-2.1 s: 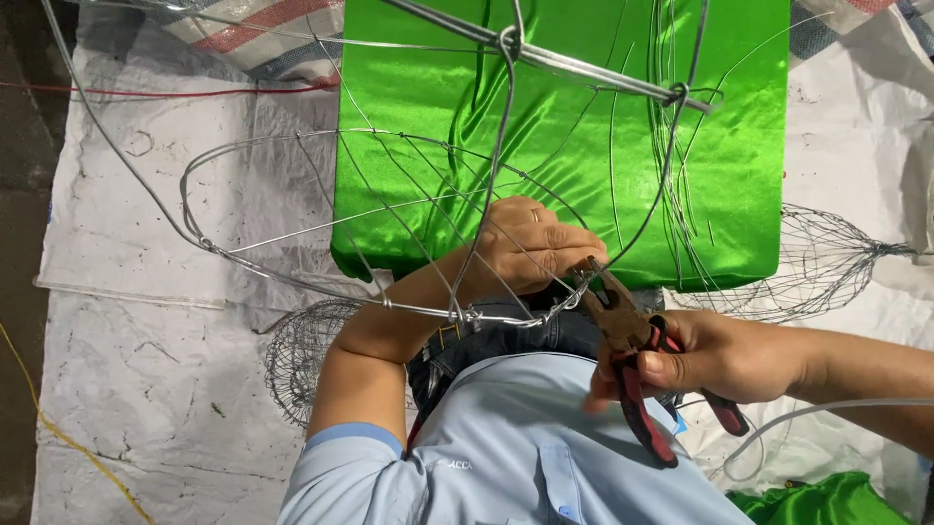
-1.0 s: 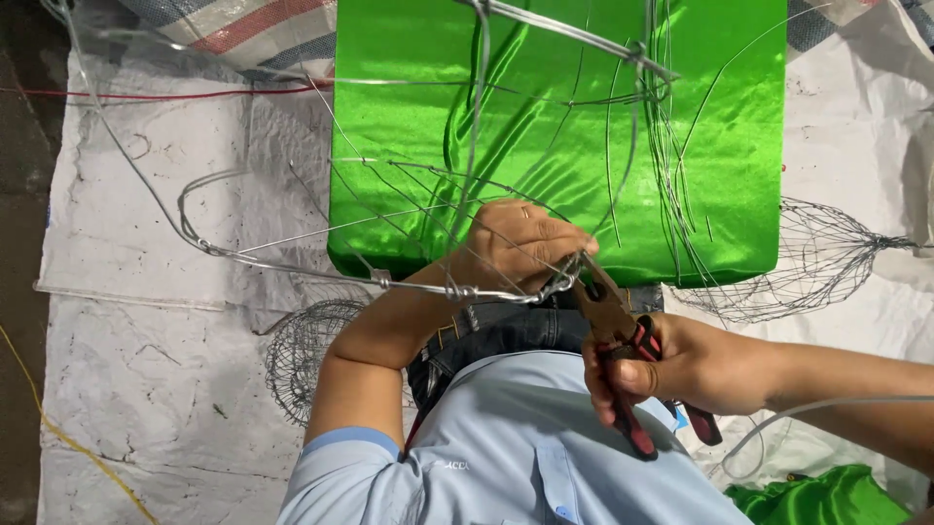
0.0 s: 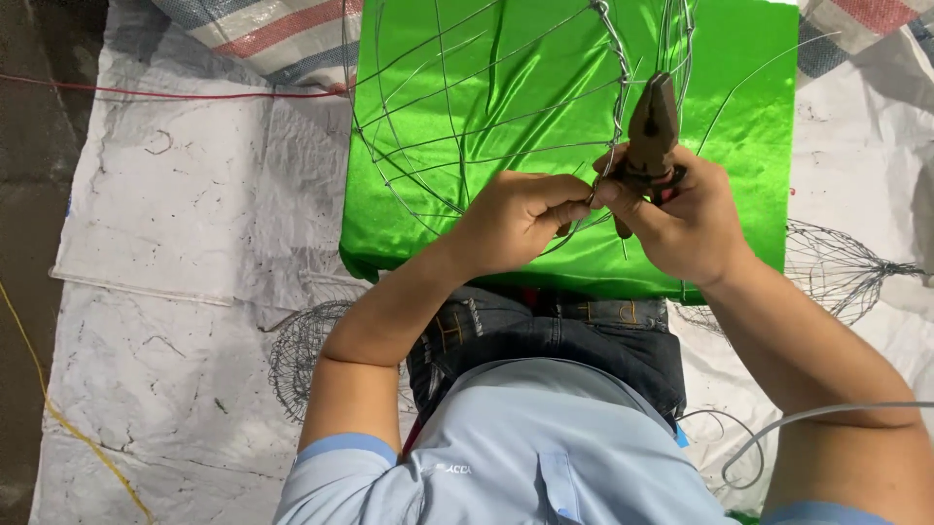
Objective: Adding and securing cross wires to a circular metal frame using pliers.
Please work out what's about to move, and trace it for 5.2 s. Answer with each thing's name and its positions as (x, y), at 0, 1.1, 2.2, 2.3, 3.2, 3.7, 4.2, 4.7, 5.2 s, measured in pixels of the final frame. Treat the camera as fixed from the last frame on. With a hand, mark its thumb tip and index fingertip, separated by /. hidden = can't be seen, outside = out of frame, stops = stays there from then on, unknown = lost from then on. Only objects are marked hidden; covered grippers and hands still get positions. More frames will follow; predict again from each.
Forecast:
round wire basket frame: (496, 102) (498, 78) (540, 44) (548, 44) (483, 51) (467, 68) (453, 68) (469, 69) (484, 71)
pliers with red and black handles: (652, 146) (617, 144) (579, 131) (586, 126) (670, 107) (627, 147) (617, 158) (634, 137) (639, 121)
left hand: (584, 205)/(598, 209) (545, 166)/(577, 154) (537, 158)/(514, 114) (536, 157)/(502, 81) (517, 105)/(464, 61) (561, 157)/(523, 86) (568, 129)/(571, 119) (494, 155)/(472, 121) (452, 190)/(446, 189)
right hand: (590, 191)/(600, 174) (561, 163)/(586, 159) (531, 155)/(552, 153) (539, 155)/(559, 145) (610, 147)/(630, 122) (576, 169)/(590, 152) (570, 181)/(582, 161) (580, 160)/(595, 144) (582, 139)/(596, 130)

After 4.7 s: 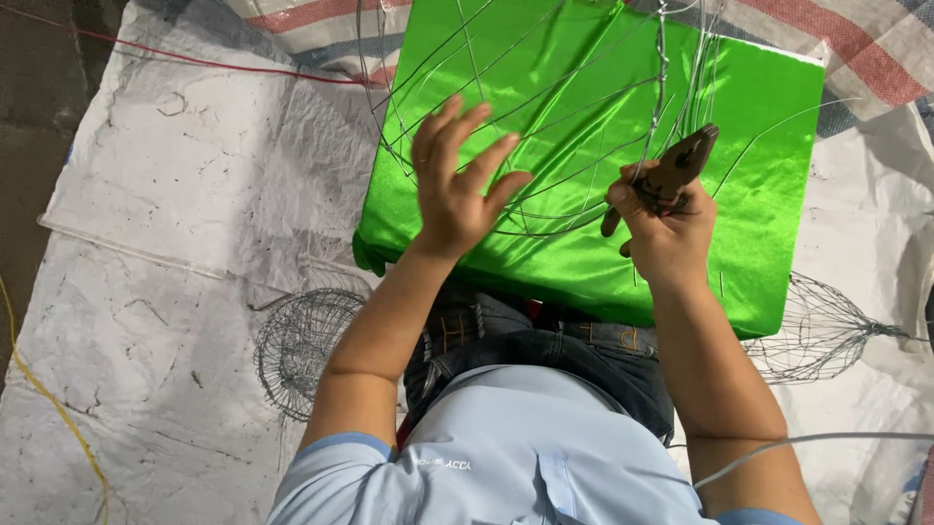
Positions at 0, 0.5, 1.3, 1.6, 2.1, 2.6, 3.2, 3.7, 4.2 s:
round wire basket frame: (518, 88) (532, 92) (531, 82) (529, 81) (521, 82) (519, 83) (511, 104) (510, 115) (491, 104)
pliers with red and black handles: (670, 175) (678, 160) (666, 156) (658, 161) (642, 186) (638, 195) (619, 251) (677, 239) (669, 213)
left hand: (532, 173)/(516, 138) (481, 202)/(474, 199) (499, 184)/(449, 141) (530, 188)/(488, 120) (605, 153)/(599, 100) (601, 152)/(596, 110) (606, 200)/(601, 137) (608, 186)/(603, 137) (620, 172)/(621, 136)
right hand: (614, 190)/(631, 176) (619, 170)/(634, 163) (621, 177)/(634, 162) (613, 183)/(623, 171) (598, 208)/(608, 194) (594, 216)/(602, 203) (589, 267)/(596, 257) (669, 257)/(670, 218) (668, 239)/(682, 198)

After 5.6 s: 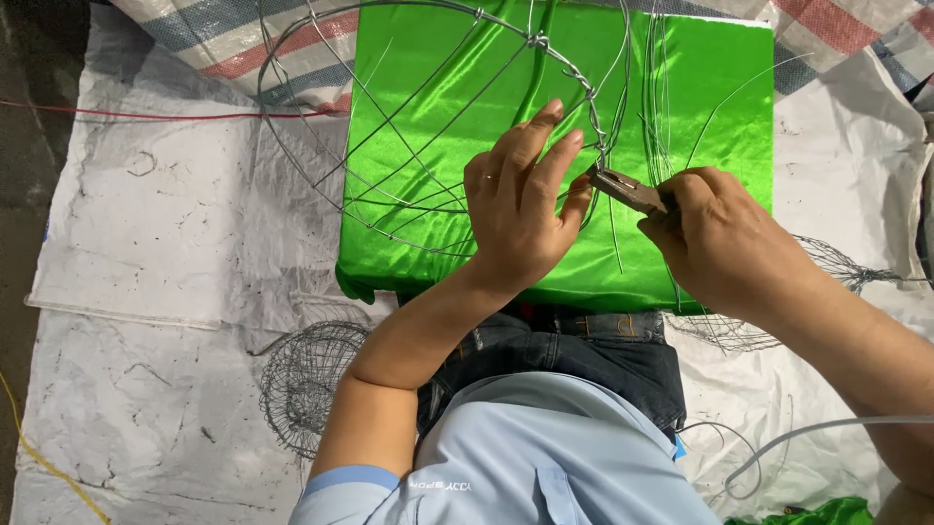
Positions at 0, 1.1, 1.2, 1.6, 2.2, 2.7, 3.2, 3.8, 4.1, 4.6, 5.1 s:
round wire basket frame: (435, 117) (426, 121) (424, 118) (434, 110) (483, 121) (476, 120) (487, 116) (429, 105) (420, 98) (422, 101) (406, 102)
pliers with red and black handles: (649, 201) (650, 200) (668, 197) (673, 152) (665, 175) (665, 193) (680, 221) (701, 169) (695, 166) (680, 164) (669, 180)
left hand: (581, 162)/(573, 134) (578, 168)/(565, 133) (579, 165)/(562, 133) (573, 190)/(551, 146) (578, 234)/(596, 178) (580, 190)/(623, 166) (592, 164)/(642, 158) (596, 140)/(626, 129) (592, 133)/(626, 118) (571, 134)/(630, 107) (580, 139)/(628, 112)
right hand: (649, 225)/(671, 205) (666, 206)/(679, 190) (691, 195)/(695, 182) (700, 125)/(684, 96) (665, 108)/(672, 112) (694, 151)/(693, 146) (703, 217)/(726, 215) (757, 114)/(748, 64) (747, 143)/(731, 68) (727, 169)/(693, 90) (725, 159)/(725, 126)

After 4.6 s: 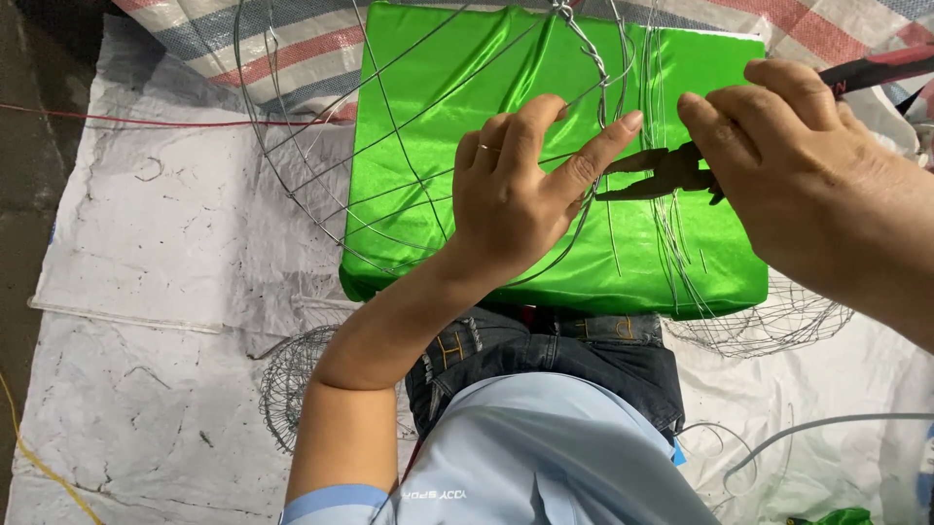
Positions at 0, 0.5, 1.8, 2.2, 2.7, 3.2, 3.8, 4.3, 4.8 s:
round wire basket frame: (430, 109) (415, 109) (406, 101) (403, 103) (415, 99) (436, 86) (425, 105) (449, 102) (438, 95)
pliers with red and black handles: (680, 171) (670, 186) (686, 189) (684, 202) (690, 206) (696, 204) (655, 130) (646, 49) (634, 38)
left hand: (574, 142)/(631, 115) (583, 145)/(629, 119) (589, 111)/(665, 82) (576, 111)/(668, 80) (586, 111)/(675, 81) (610, 122)/(678, 89) (582, 104)/(619, 16) (431, 157)/(420, 120) (498, 207)/(490, 208)
right hand: (726, 174)/(691, 99) (724, 166)/(723, 134) (700, 235)/(707, 213) (682, 236)/(721, 237) (685, 242)/(728, 241) (708, 256)/(726, 252) (608, 179)/(616, 142) (605, 87)/(611, 72) (596, 73)/(605, 56)

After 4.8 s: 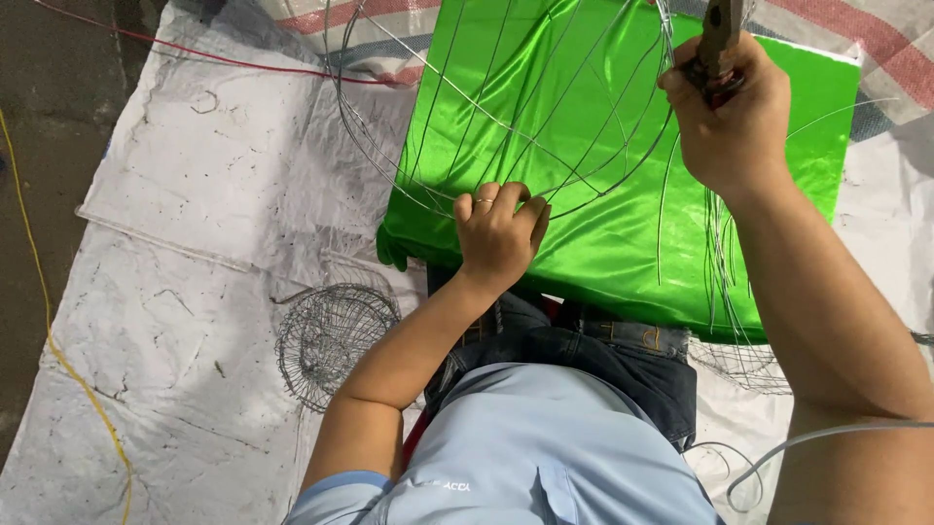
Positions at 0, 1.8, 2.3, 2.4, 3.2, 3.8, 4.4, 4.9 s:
round wire basket frame: (504, 80) (553, 45) (562, 51) (562, 51) (569, 70) (519, 124) (509, 122) (505, 124)
pliers with red and black handles: (719, 47) outside (825, 204) (806, 200) (761, 154) (702, 173) (695, 190) (691, 187)
left hand: (542, 201)/(535, 202) (356, 126)/(390, 111) (367, 126)/(398, 107) (376, 135)/(405, 116) (475, 152)/(366, 148) (566, 150)/(596, 114) (638, 142)/(671, 102) (665, 122)/(650, 127)
right hand: (670, 79)/(684, 62) outside (725, 203)/(746, 184) (717, 185)/(732, 178) (706, 155)/(710, 150) (650, 186)/(656, 176) (639, 199)/(649, 189) (635, 203)/(643, 190)

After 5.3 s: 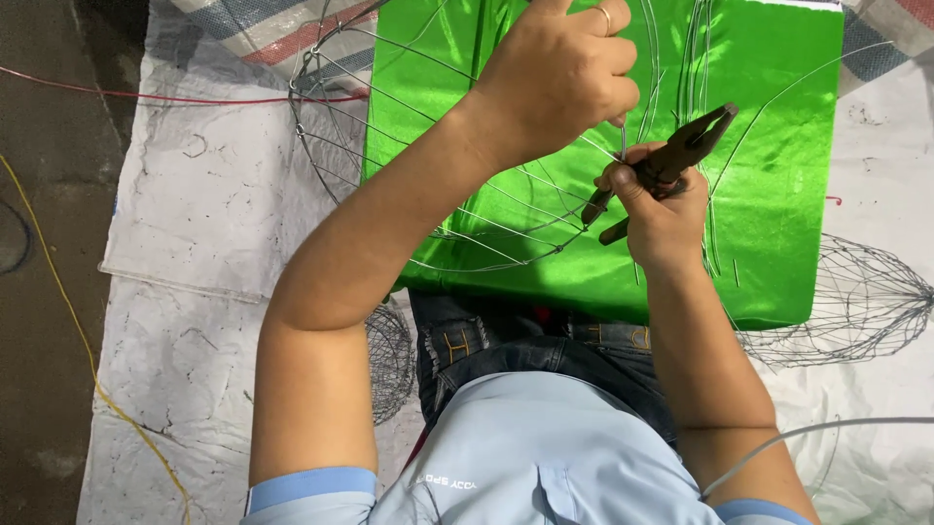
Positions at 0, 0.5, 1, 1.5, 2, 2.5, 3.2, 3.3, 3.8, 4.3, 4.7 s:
round wire basket frame: (460, 128) (463, 128) (463, 128) (428, 117) (412, 110) (411, 124) (409, 143) (410, 142) (412, 153) (418, 131) (419, 127)
pliers with red and black handles: (665, 163) (670, 152) (676, 153) (597, 221) (569, 236) (564, 253) stops
left hand: (623, 96)/(606, 100) (568, 134)/(562, 111) (564, 161)/(594, 127) (547, 150)/(557, 99) (526, 133)/(539, 72) (534, 170)/(536, 100) (549, 150)/(547, 146) (550, 151)/(547, 146) (538, 158)/(540, 154) (552, 182)/(557, 126) (563, 203)/(550, 131)
right hand: (616, 177)/(628, 161) (624, 171)/(633, 152) (635, 182)/(644, 153) (586, 246)/(606, 205) (565, 260)/(579, 225) (572, 169)/(574, 152) (576, 163)/(568, 165) (575, 164)/(568, 163) (580, 162)/(575, 150) (584, 140)/(579, 145) (578, 145)/(576, 153)

